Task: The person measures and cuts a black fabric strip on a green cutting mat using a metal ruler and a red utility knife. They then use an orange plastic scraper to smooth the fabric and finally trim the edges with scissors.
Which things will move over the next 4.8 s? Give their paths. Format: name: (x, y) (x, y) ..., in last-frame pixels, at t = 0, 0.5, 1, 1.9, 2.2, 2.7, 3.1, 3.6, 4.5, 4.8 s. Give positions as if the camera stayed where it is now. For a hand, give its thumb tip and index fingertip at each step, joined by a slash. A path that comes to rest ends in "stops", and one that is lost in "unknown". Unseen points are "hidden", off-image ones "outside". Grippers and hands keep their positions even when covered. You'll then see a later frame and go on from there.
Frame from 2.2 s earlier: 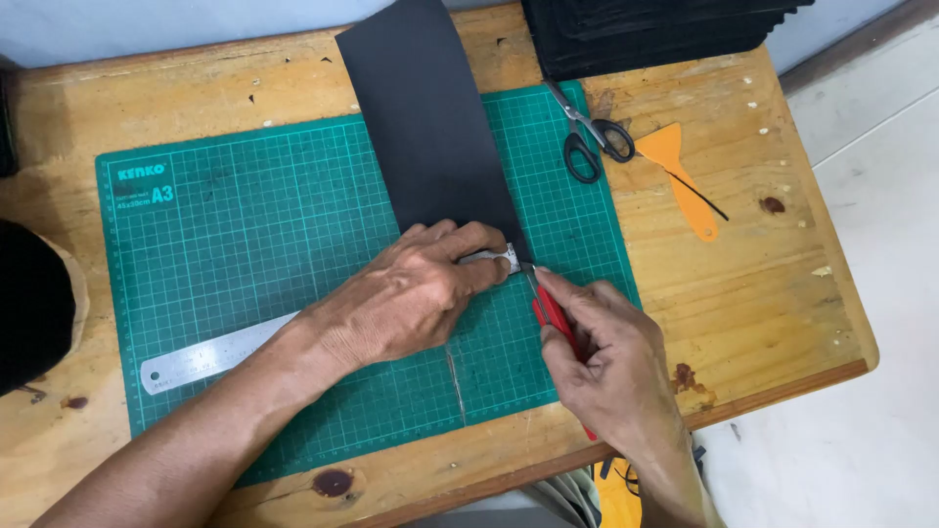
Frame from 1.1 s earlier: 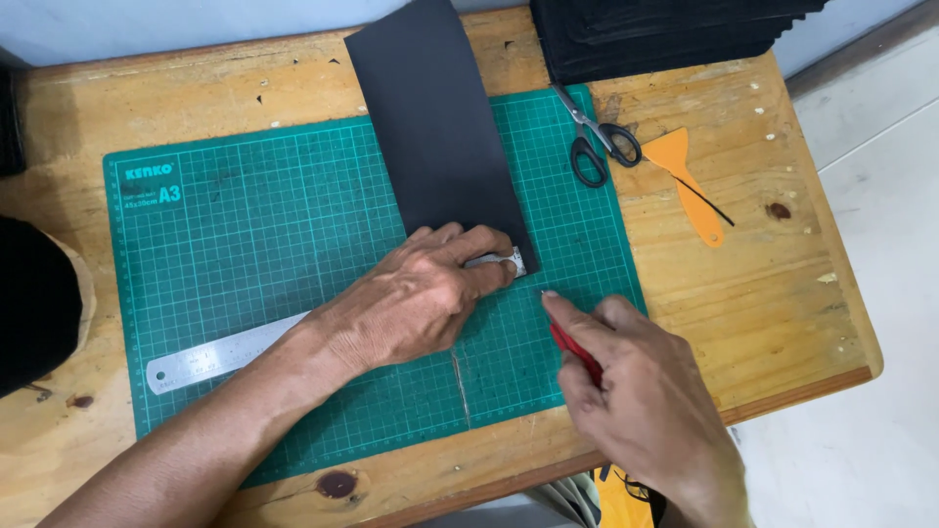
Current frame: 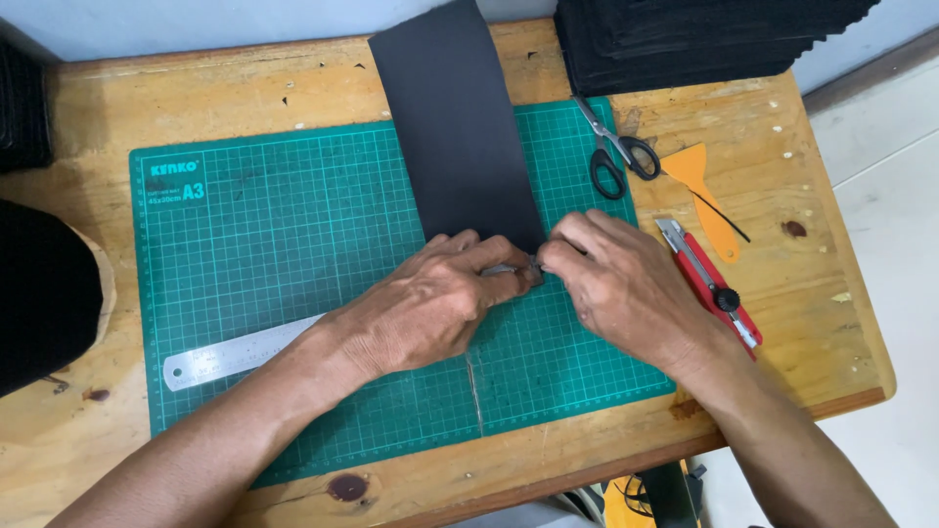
black fabric strip: (459, 141) (463, 148) (509, 291) (535, 326) (536, 325) (530, 324) stops
metal ruler: (355, 323) (354, 325) (318, 293) (316, 240) (331, 224) (335, 222) (333, 219) (339, 218) stops
left hand: (494, 293)/(529, 284) (489, 294)/(491, 267) (457, 231)/(450, 220) (449, 195)/(471, 181) (465, 185)/(480, 169) (417, 176)/(431, 158) (389, 215)/(398, 203) (400, 214)/(407, 187) stops
right hand: (562, 251)/(555, 268) (562, 275)/(551, 285) (614, 406)/(598, 407) (532, 256)/(530, 193) (527, 249)/(528, 180) (525, 246)/(508, 184) (527, 243)/(505, 181) (530, 245)/(512, 182) stops

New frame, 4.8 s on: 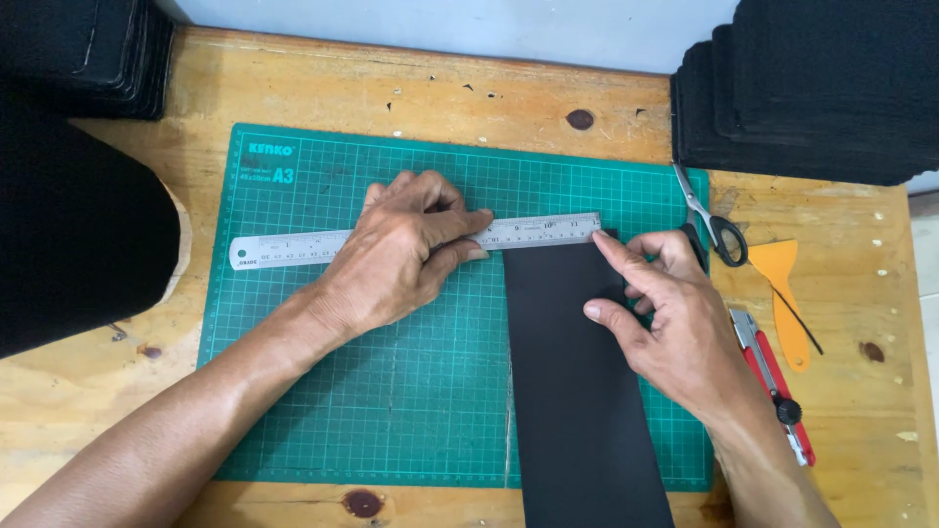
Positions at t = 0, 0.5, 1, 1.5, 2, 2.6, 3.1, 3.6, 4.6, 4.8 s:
left hand: (482, 252)/(490, 230) (482, 249)/(492, 228) (477, 248)/(493, 227) (479, 251)/(494, 227) (480, 253)/(495, 228) (483, 248)/(491, 232) (485, 249)/(493, 230) (485, 250)/(493, 229) (506, 253)/(556, 244) (524, 255)/(559, 249)

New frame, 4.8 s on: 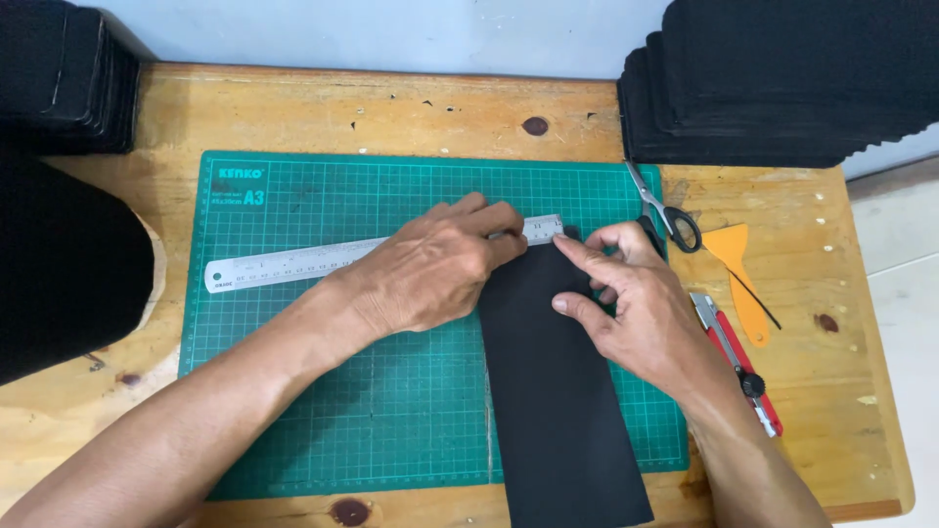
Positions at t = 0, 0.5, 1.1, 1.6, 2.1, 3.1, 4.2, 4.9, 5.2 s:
metal ruler: (386, 252) (384, 252) (387, 254) (394, 250) (406, 247) stops
red utility knife: (737, 362) (738, 377) (738, 205) (571, 137) (602, 136) (606, 121) (599, 126) stops
left hand: (489, 256)/(522, 248) (493, 247)/(515, 262) (488, 250)/(518, 262) (498, 262)/(521, 259) (520, 255)/(551, 245) (506, 269)/(560, 240) (506, 268)/(561, 241) (507, 269)/(565, 235) (510, 269)/(566, 235)
right hand: (559, 302)/(556, 238) (717, 318)/(743, 346) (739, 233)/(720, 192) (595, 148)/(557, 137) (568, 198)/(557, 143) (570, 170)/(572, 118) (566, 181)/(579, 100) (561, 194)/(563, 122) (559, 201)/(558, 131)

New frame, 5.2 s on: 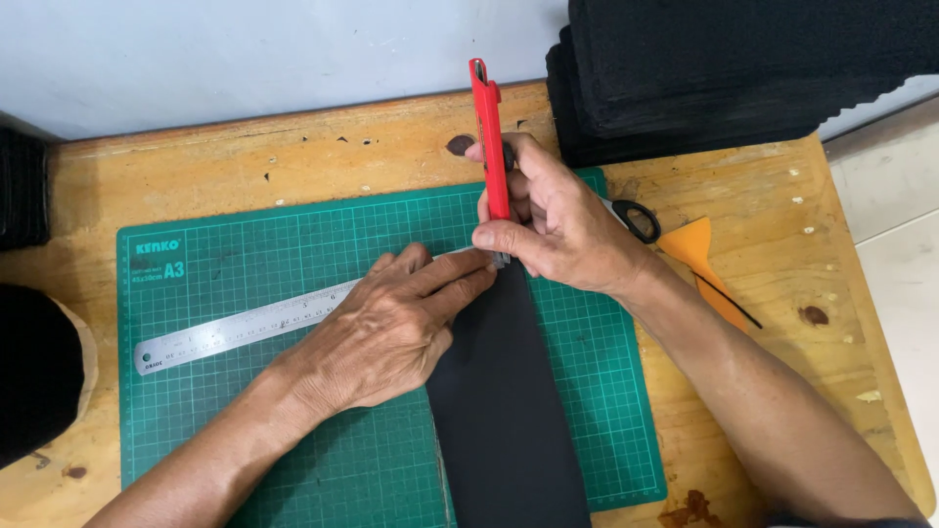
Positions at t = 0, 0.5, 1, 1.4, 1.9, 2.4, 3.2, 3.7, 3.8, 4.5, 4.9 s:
red utility knife: (491, 157) (491, 157) (501, 151) (498, 155) (492, 158) (487, 159) (488, 154) (487, 146) (507, 138) (523, 172) (556, 205)
black-handled scissors: (628, 217) (628, 217) (627, 204) (618, 201) stops
right hand: (473, 236)/(462, 159) (471, 231)/(462, 160) (486, 222)/(473, 139) (480, 229)/(467, 145) (478, 235)/(463, 147) (474, 236)/(456, 157) (470, 232)/(459, 154) (468, 219)/(460, 141) (478, 206)/(486, 132) (525, 232)/(514, 196) (526, 258)/(521, 276)

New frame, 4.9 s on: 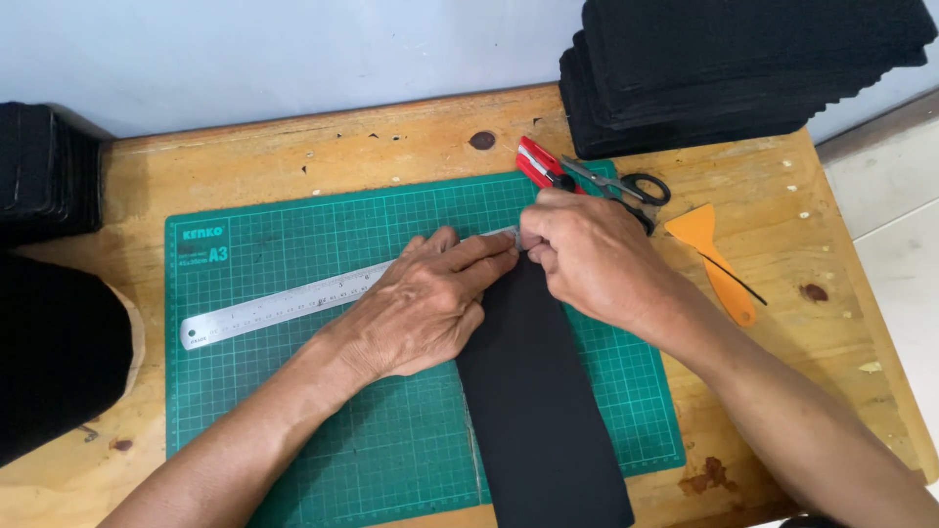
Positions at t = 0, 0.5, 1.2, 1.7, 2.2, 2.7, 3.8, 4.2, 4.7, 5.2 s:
black fabric strip: (536, 378) (536, 378) (493, 364) (418, 319) (410, 324) (448, 321) (453, 337) stops
metal ruler: (355, 286) (349, 289) (329, 269) (322, 294) (409, 350) (468, 350) (480, 362) (480, 359) (479, 343) (485, 327)
left hand: (472, 293)/(516, 253) (456, 284)/(468, 246) (382, 254)/(392, 227) (324, 247)/(340, 213) (398, 289)/(401, 236) (458, 307)/(445, 239) (487, 394)/(473, 244) (489, 403)/(472, 245) (493, 380)/(477, 245) (500, 371)/(473, 242)
right hand: (547, 240)/(543, 256) (563, 363)/(573, 327) (548, 360)/(542, 340) (464, 306)/(460, 288) (457, 310)/(452, 296) (494, 307)/(492, 292) (493, 458)/(501, 402) outside/(501, 429) outside/(514, 450) (510, 517)/(521, 434)

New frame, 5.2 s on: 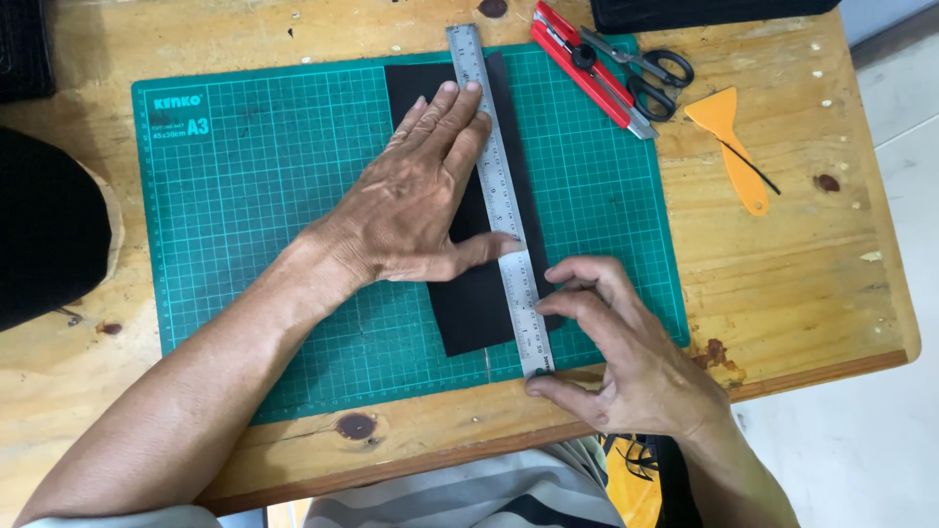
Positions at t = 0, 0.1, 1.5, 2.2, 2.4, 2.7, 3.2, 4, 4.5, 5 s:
left hand: (515, 252)/(488, 113) (520, 277)/(489, 113) (526, 285)/(496, 115) (526, 287)/(494, 110) (525, 285)/(494, 110) (531, 265)/(494, 111) (529, 267)/(496, 107) (526, 300)/(497, 113) (530, 297)/(498, 118) (524, 280)/(499, 118)
right hand: (526, 388)/(538, 308) (533, 385)/(543, 303) (537, 176)/(544, 176) (506, 55)/(492, 30) (503, 58)/(484, 35) (504, 67)/(479, 40) (495, 78)/(476, 42) (550, 305)/(557, 307) (548, 302)/(555, 308) (536, 316)/(552, 309)

